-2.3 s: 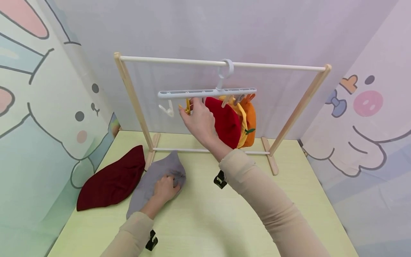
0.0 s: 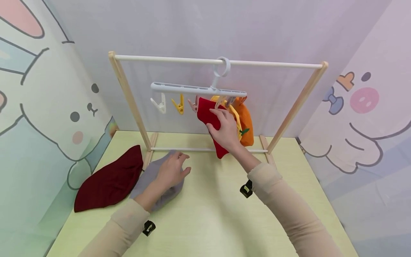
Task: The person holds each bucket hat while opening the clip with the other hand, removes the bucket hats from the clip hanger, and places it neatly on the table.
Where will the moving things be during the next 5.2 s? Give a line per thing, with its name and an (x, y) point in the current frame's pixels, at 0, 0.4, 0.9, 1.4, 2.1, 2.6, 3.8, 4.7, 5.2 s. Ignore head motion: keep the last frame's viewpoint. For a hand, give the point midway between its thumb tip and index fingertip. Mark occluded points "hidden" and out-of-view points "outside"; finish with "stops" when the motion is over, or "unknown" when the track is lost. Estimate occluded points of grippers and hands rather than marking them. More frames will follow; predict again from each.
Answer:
bright red bucket hat: (213, 121) (213, 121) (213, 121) (218, 125) (218, 125) (219, 127) (222, 138) (217, 141) (218, 142)
left hand: (189, 164) (193, 152) (200, 140) (207, 132) (211, 126) (215, 127) (223, 111) (223, 106) (225, 107)
right hand: (209, 116) (218, 118) (224, 117) (228, 120) (230, 124) (232, 124) (230, 131) (223, 136) (222, 137)

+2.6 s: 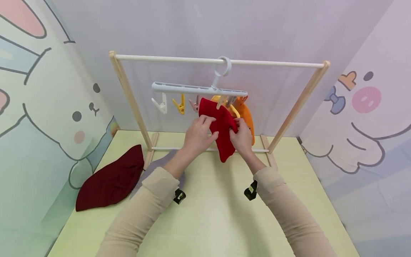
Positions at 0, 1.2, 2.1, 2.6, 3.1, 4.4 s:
bright red bucket hat: (220, 127) (223, 138) (218, 141) (219, 141) (220, 143) (223, 146)
left hand: (216, 126) (224, 110) (224, 106) (226, 107) (228, 107) (229, 106)
right hand: (233, 124) (231, 131) (224, 135) (223, 137) (224, 138) (226, 142)

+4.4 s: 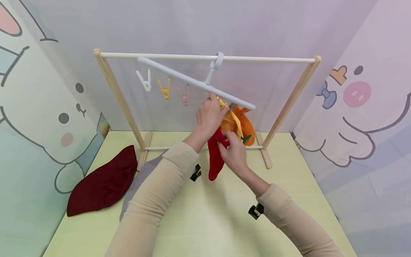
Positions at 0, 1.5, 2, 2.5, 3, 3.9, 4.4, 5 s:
bright red bucket hat: (216, 146) (220, 148) (218, 153) (215, 160) (209, 169) (209, 176) (208, 179) (206, 185)
right hand: (219, 140) (227, 138) (226, 139) (223, 144) (216, 152) (218, 161) (219, 164) (219, 168)

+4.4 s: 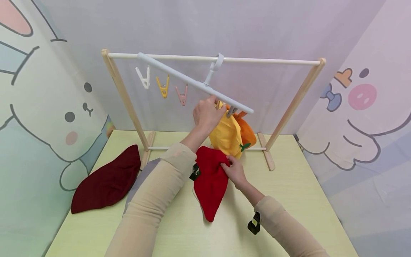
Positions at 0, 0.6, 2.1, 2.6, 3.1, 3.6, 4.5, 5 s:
bright red bucket hat: (211, 179) (208, 185) (206, 189) stops
right hand: (222, 164) (222, 168) (220, 169) (221, 169) (220, 169) (218, 169) (216, 171) (213, 168)

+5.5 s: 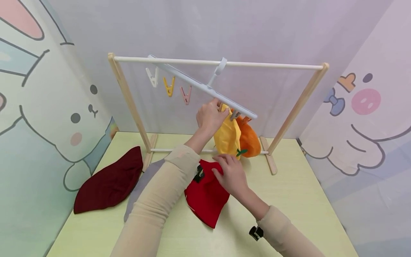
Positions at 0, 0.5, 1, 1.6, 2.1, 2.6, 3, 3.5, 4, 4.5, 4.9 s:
yellow bucket hat: (227, 136) (227, 136) (227, 136) (227, 136) (227, 137) (227, 137) (227, 138) (229, 141) (231, 144) (233, 146) (233, 149)
right hand: (213, 166) (218, 158) (228, 145) (234, 140) (237, 139) (237, 139) (239, 139) (245, 141) (248, 142) stops

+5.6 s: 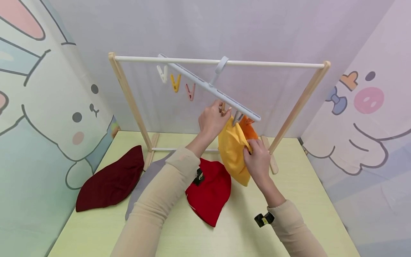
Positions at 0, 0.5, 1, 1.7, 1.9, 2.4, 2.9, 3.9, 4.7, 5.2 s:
yellow bucket hat: (234, 150) (235, 150) (235, 153) (233, 157) (232, 158) (231, 160) (231, 159) (239, 162) (245, 164) (246, 171)
left hand: (227, 110) (227, 112) (235, 118) (240, 120) (240, 120) (239, 121) (236, 120) (241, 120) stops
right hand: (248, 146) (248, 146) (245, 147) (241, 148) (240, 149) (238, 150) (241, 150) (252, 151) (261, 155) (263, 162)

